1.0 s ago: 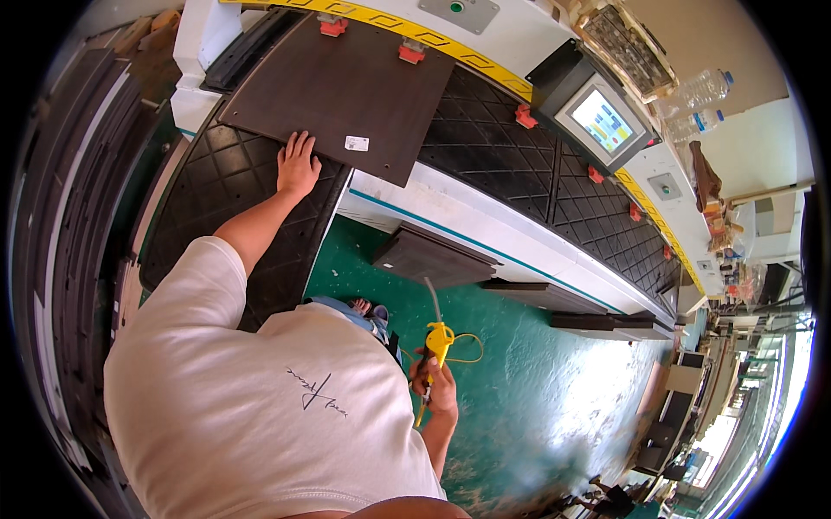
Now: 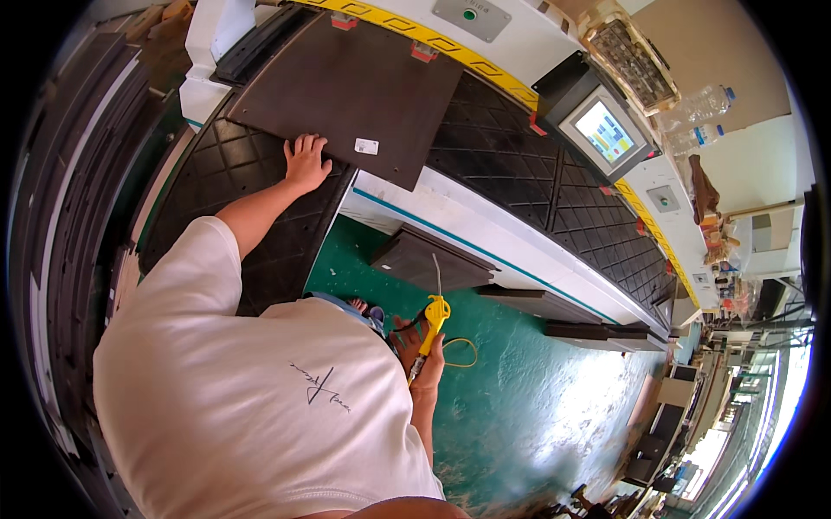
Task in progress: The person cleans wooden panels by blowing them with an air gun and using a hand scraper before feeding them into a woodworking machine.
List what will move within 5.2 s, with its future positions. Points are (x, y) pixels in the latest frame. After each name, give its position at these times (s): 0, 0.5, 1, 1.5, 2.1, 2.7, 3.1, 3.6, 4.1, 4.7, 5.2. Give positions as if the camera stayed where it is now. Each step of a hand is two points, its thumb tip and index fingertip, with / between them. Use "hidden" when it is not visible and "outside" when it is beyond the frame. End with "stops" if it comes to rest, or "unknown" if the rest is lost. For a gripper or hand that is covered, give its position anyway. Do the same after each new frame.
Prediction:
dark brown wooden panel with white label: (348, 97) (341, 170) (333, 202) (319, 196) (333, 198) (329, 219) (340, 231) (346, 220) (367, 229) (538, 380) (552, 451)
yellow air gun with hose: (436, 314) (426, 275) (450, 168) (316, 128) (445, 158) (346, 323) (479, 344) (455, 316) (453, 307) (505, 471) (511, 493)
left hand: (327, 162)/(324, 141) (334, 280)/(338, 260) (252, 184)/(243, 169) (253, 182)/(243, 170) (253, 182)/(243, 170) (241, 182)/(239, 170) (237, 185)/(239, 171) (235, 182)/(230, 172) (225, 155)/(221, 164) (438, 242)/(417, 238) (530, 364)/(509, 354)
right hand: (444, 331)/(422, 313) (435, 286)/(423, 301) (446, 173)/(440, 187) (318, 139)/(319, 157) (438, 162)/(433, 176) (371, 327)/(370, 315) (480, 359)/(481, 356) (442, 322)/(439, 322) (438, 314)/(432, 317) (503, 457)/(499, 452) (512, 481)/(513, 479)

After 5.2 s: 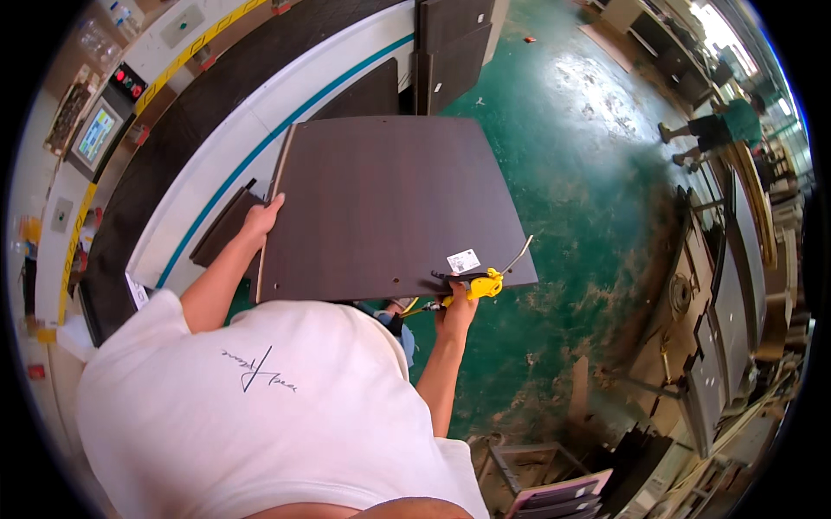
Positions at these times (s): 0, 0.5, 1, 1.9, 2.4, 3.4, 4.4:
dark brown wooden panel with white label: (390, 205) (416, 201) (405, 174) (381, 155) (383, 156) (360, 131) (360, 131)
yellow air gun with hose: (484, 285) (522, 200) (474, 111) (417, 103) (413, 103) (433, 68) (326, 229)
left hand: (281, 193)/(277, 210) (335, 187)/(335, 198) (335, 202)/(339, 216) (327, 189)/(340, 196) (325, 187)/(338, 191) (361, 158)/(362, 168) (329, 407)/(334, 403)
right hand: (453, 276)/(458, 270) (496, 206)/(496, 206) (458, 125)/(460, 128) (408, 116)/(411, 117) (404, 116)/(406, 118) (435, 85)/(425, 94) (331, 244)/(341, 243)

